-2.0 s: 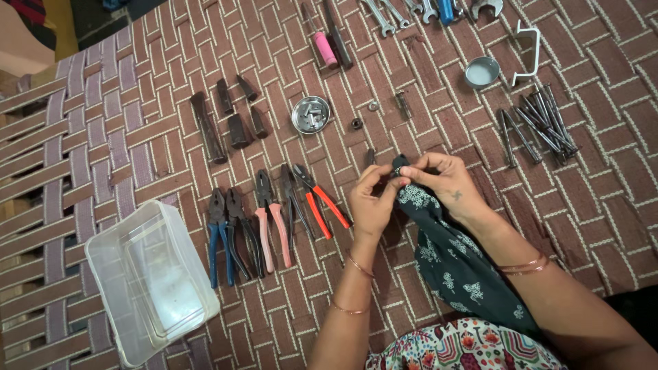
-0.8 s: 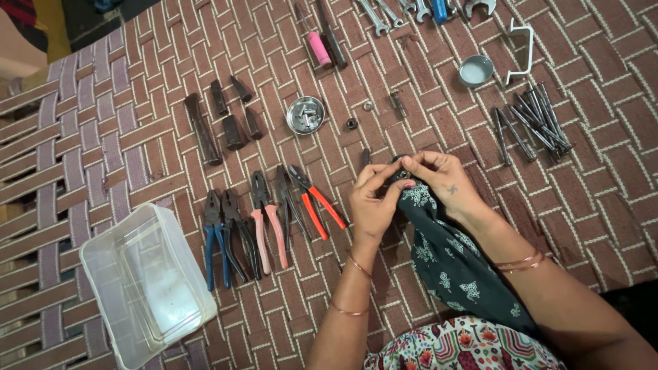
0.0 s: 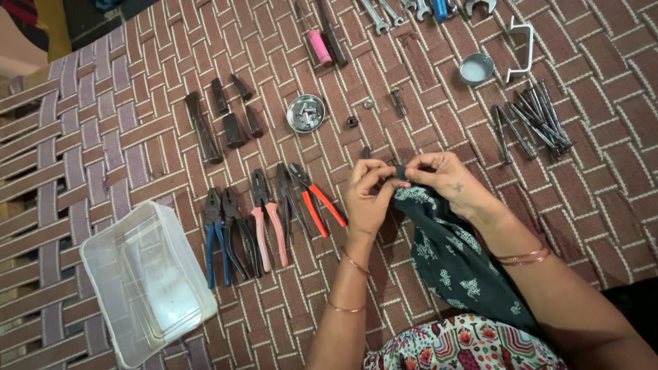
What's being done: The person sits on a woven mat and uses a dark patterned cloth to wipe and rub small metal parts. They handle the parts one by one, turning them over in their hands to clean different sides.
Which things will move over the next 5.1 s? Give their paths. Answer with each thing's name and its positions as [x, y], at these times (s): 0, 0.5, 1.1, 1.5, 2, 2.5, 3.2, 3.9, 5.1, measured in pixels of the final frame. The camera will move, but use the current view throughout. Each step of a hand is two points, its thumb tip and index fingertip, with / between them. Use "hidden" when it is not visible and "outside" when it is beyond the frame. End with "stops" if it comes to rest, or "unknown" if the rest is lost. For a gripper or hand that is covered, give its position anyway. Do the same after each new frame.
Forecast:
silver hex nut: [402, 172] [401, 171] [406, 172] [404, 167] [399, 169] [384, 176] hidden hidden hidden
left hand: [396, 179]/[396, 170] [403, 177]/[400, 163] [401, 178]/[404, 163] [405, 177]/[405, 154] [401, 177]/[398, 161] [385, 176]/[383, 174] [381, 169]/[385, 172] [400, 175]/[399, 161] [373, 168]/[375, 156]
right hand: [407, 173]/[404, 176] [411, 162]/[405, 169] [413, 167]/[407, 168] [410, 167]/[409, 174] [419, 149]/[418, 166] [396, 185]/[393, 166] [397, 178]/[392, 163] [410, 160]/[407, 158] [404, 161]/[404, 146]

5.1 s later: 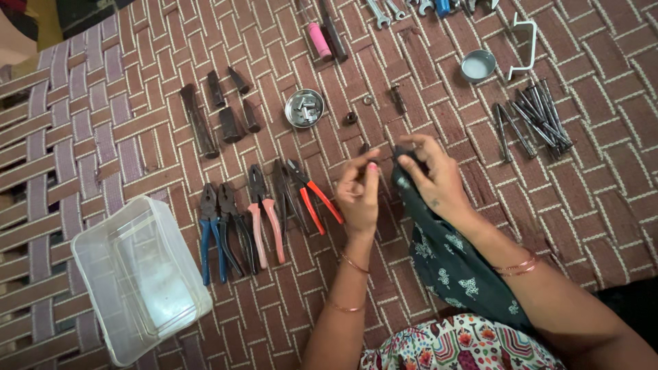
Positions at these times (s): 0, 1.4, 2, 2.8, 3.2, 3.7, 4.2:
dark green floral cloth: [450, 257] [452, 270] stops
small metal washer: [367, 99] [368, 155] [372, 157] [381, 158] [385, 156] [384, 158] hidden
dark threaded bolt: [398, 98] [398, 98] [403, 109] [393, 155] [394, 154] [392, 155] [389, 156]
left hand: [373, 168]/[375, 156] [368, 163]/[361, 149] [369, 165]/[367, 151] [378, 167]/[375, 150] [376, 166]/[375, 156] [376, 167]/[371, 156] [369, 167]/[365, 150]
right hand: [404, 161]/[405, 146] [384, 150]/[376, 141] [412, 110]/[404, 102] [398, 158]/[393, 149] [398, 159]/[393, 149] [395, 160]/[392, 149] [390, 165]/[391, 150]

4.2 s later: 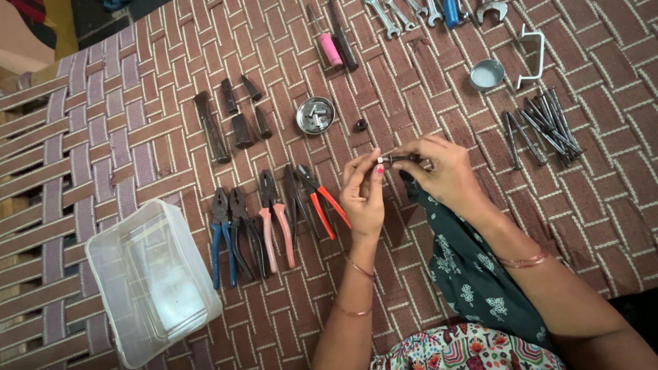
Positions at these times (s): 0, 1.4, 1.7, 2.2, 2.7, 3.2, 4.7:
silver hex nut: [380, 160] [371, 165] [368, 163] [369, 168] [368, 167] [367, 169] hidden
dark threaded bolt: [398, 158] [383, 167] [381, 165] [377, 169] [378, 169] [374, 172] [376, 175]
left hand: [379, 168]/[375, 151] [370, 169]/[362, 163] [367, 170]/[361, 156] [370, 172]/[362, 156] [367, 167]/[364, 156] [355, 172]/[355, 150] [358, 168]/[352, 144]
right hand: [400, 165]/[401, 151] [388, 173]/[397, 163] [390, 172]/[397, 161] [388, 176]/[395, 166] [388, 176]/[395, 169] [386, 177]/[390, 170] [388, 176]/[387, 171]

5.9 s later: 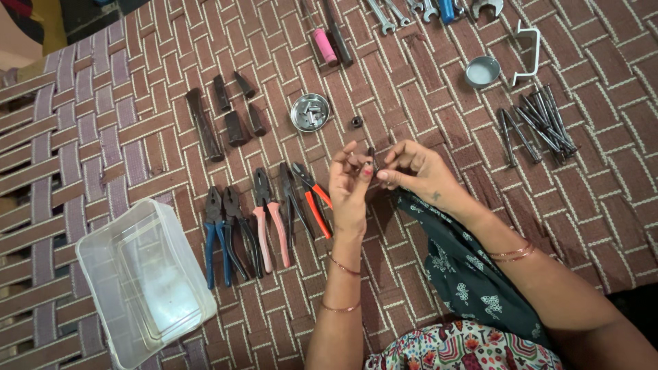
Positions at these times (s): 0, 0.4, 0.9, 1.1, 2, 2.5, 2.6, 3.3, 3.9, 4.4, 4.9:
left hand: [369, 163]/[355, 141] [360, 171]/[354, 147] [368, 170]/[358, 152] [358, 169]/[348, 159] [362, 166]/[357, 152] [362, 176]/[358, 153] [366, 163]/[364, 152] [365, 168]/[357, 155] [363, 171]/[347, 147] [371, 168]/[350, 145] [367, 174]/[353, 148]

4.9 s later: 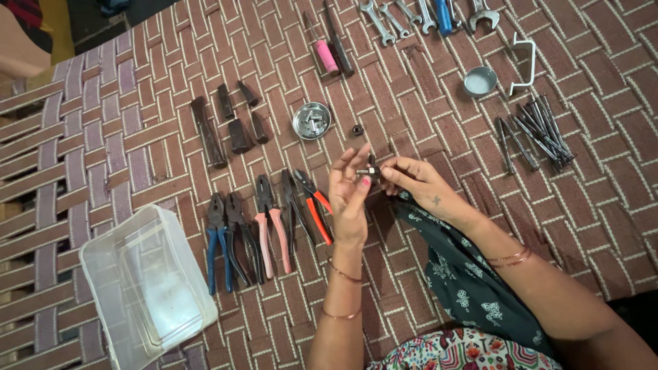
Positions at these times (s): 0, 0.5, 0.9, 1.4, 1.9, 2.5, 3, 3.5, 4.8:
silver hex nut: [370, 172] [373, 167] [373, 169] [375, 171] [373, 174] [385, 174] stops
left hand: [367, 180]/[353, 155] [369, 180]/[353, 155] [368, 178]/[353, 153] [368, 178]/[358, 158] [371, 173]/[356, 155] [367, 173]/[367, 169] [364, 174]/[364, 169] [364, 172]/[364, 170] [358, 170]/[357, 165]
right hand: [387, 171]/[378, 175] [389, 167]/[382, 174] [389, 169]/[380, 173] [389, 169]/[382, 176] [388, 172]/[380, 175] [393, 162]/[374, 169] [392, 173]/[381, 167] [391, 184]/[383, 168] [388, 179]/[385, 159]

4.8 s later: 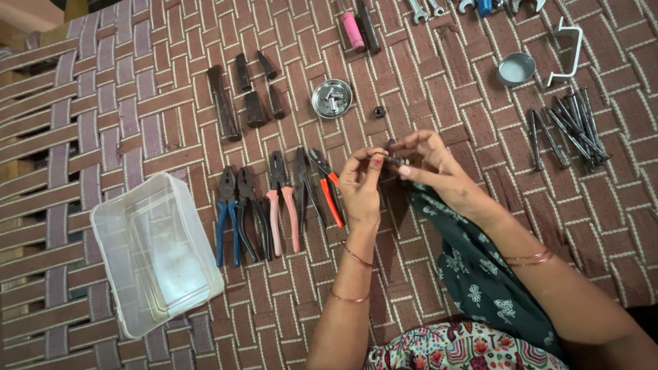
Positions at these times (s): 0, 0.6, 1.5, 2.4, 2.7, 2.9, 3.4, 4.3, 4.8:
dark green floral cloth: [481, 267] [481, 267] [481, 267] [481, 267] [481, 267] [481, 267] [481, 267] [474, 254] [469, 270]
silver hex nut: [402, 162] [398, 165] hidden [188, 182] [183, 183] [181, 192] stops
dark threaded bolt: [394, 160] [390, 162] [343, 144] [182, 185] [179, 186] [177, 195] stops
short dark metal punch: [391, 145] [391, 145] [391, 145] [391, 145] [391, 145] [391, 145] [392, 150] [401, 157] [419, 187]
left hand: [378, 158]/[377, 152] [374, 157]/[375, 152] [344, 147]/[340, 141] [174, 195]/[174, 193] [173, 183]/[164, 181] [208, 148]/[198, 142] [399, 151]/[385, 145] [398, 171]/[400, 156] [416, 196]/[419, 182]
right hand: [410, 168]/[408, 147] [394, 173]/[396, 160] [417, 140]/[416, 148] [432, 128]/[430, 135] [433, 130]/[431, 138] [431, 132]/[431, 139] [416, 150]/[419, 144] [441, 143]/[449, 143] [424, 158]/[429, 170]

